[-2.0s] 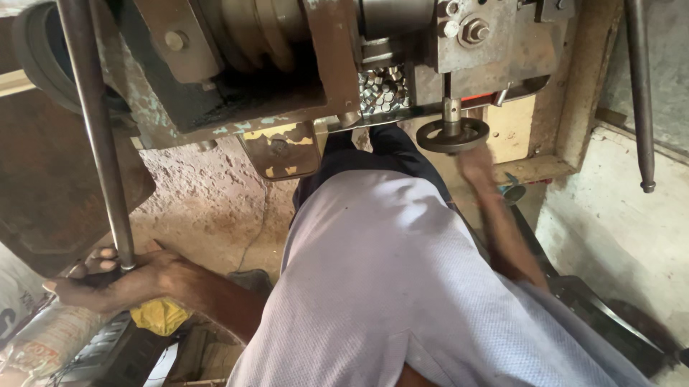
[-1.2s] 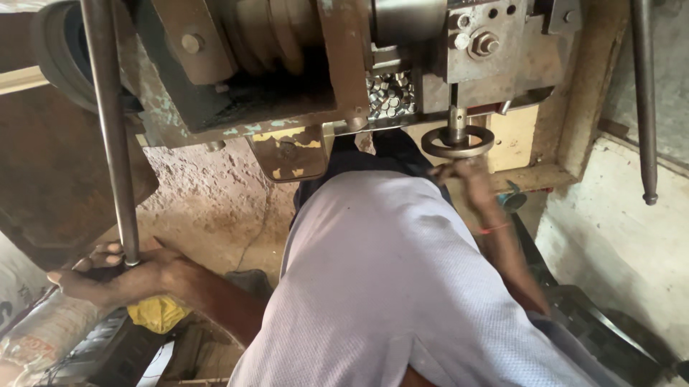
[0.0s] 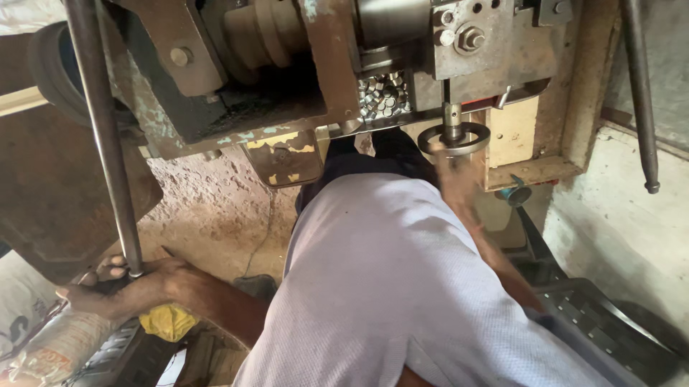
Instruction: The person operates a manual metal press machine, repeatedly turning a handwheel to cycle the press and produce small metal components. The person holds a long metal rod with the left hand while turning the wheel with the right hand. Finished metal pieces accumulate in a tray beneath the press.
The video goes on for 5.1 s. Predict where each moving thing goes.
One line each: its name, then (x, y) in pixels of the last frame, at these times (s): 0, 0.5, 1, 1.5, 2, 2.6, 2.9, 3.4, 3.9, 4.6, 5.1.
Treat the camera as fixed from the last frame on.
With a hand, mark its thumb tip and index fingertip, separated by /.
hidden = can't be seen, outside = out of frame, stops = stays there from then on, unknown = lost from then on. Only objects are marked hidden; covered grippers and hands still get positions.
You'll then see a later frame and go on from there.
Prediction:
left hand: (63, 294)/(90, 283) (66, 295)/(88, 281) (63, 292)/(88, 279) (61, 297)/(81, 279) (61, 297)/(76, 283) (56, 299)/(81, 285) (74, 293)/(94, 277) (59, 296)/(87, 284) (58, 298)/(82, 281) (64, 295)/(84, 279) (63, 299)/(88, 282)
right hand: (437, 140)/(438, 154) (429, 168)/(436, 164) (433, 157)/(431, 149) (463, 142)/(446, 163) (510, 132)/(472, 152) (468, 146)/(464, 157) (432, 149)/(433, 148) (460, 149)/(452, 148) (497, 139)/(466, 141) (422, 149)/(421, 156) (424, 157)/(427, 157)

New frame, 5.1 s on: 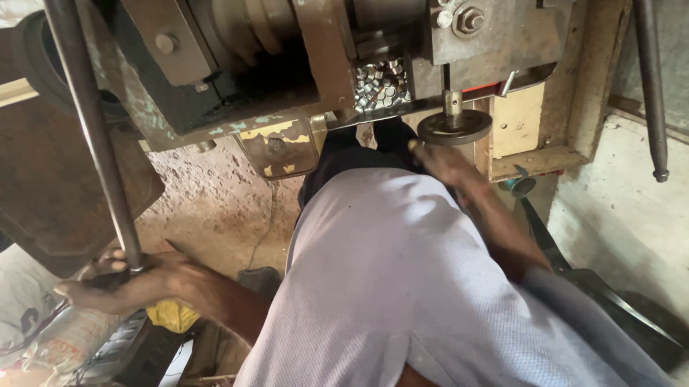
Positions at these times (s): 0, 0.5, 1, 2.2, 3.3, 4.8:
right hand: (426, 151)/(429, 150) (450, 145)/(454, 121) (484, 132)/(460, 148) (425, 157)/(432, 158) (501, 127)/(469, 144) (429, 140)/(436, 134)

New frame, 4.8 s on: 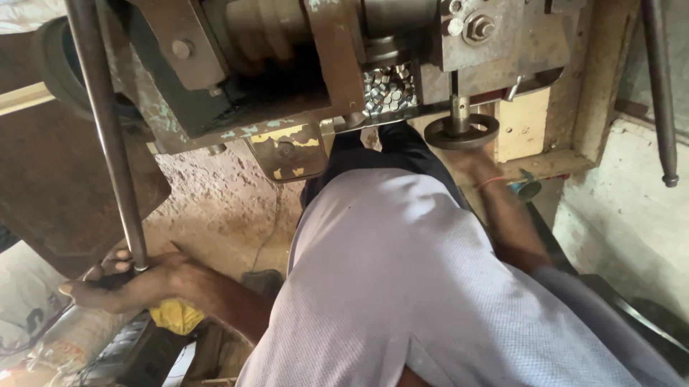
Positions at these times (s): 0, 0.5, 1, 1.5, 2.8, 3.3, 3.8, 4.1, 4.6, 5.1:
right hand: (434, 141)/(441, 136) (433, 146)/(437, 149) (514, 129)/(476, 139) (438, 141)/(437, 148) (431, 145)/(432, 147) (507, 127)/(470, 134) (424, 137)/(429, 145) (472, 150)/(464, 167) (432, 147)/(435, 137) (431, 149)/(429, 154)

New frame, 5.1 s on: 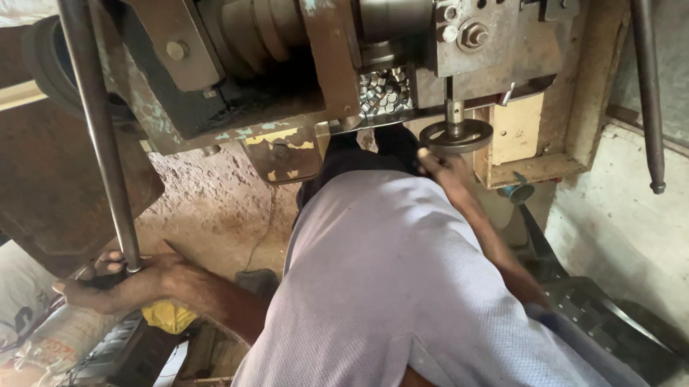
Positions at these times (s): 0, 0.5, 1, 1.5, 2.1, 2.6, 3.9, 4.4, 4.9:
left hand: (59, 290)/(87, 276) (66, 290)/(85, 276) (70, 292)/(89, 277) (71, 291)/(89, 273) (59, 293)/(85, 277) (64, 288)/(89, 277) (74, 292)/(94, 276) (62, 290)/(90, 276) (62, 290)/(89, 278)
right hand: (428, 150)/(427, 155) (510, 128)/(471, 149) (419, 138)/(427, 146) (432, 140)/(437, 137) (451, 137)/(449, 134) (506, 132)/(470, 137) (440, 137)/(445, 132) (428, 147)/(433, 148) (505, 130)/(471, 137)

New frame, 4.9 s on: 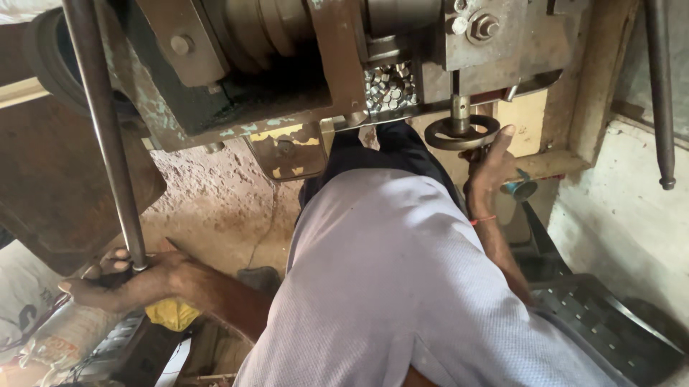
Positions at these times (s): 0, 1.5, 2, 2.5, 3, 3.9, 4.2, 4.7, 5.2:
right hand: (509, 128)/(474, 134) (457, 144)/(453, 135) (493, 132)/(468, 138) (523, 127)/(486, 154) (479, 144)/(471, 153) (463, 132)/(458, 135) (471, 134)/(455, 153) (522, 124)/(486, 152) (475, 134)/(470, 140)

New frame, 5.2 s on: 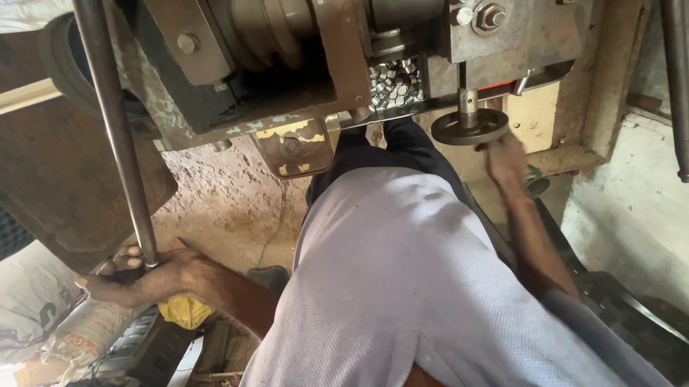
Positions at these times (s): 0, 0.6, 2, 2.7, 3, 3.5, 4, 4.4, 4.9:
right hand: (483, 132)/(477, 138) (435, 145)/(439, 141) (501, 130)/(475, 152) (432, 145)/(438, 137) (443, 141)/(443, 140) (443, 145)/(440, 148) (521, 125)/(483, 141) (504, 131)/(471, 155) (475, 150)/(467, 165)

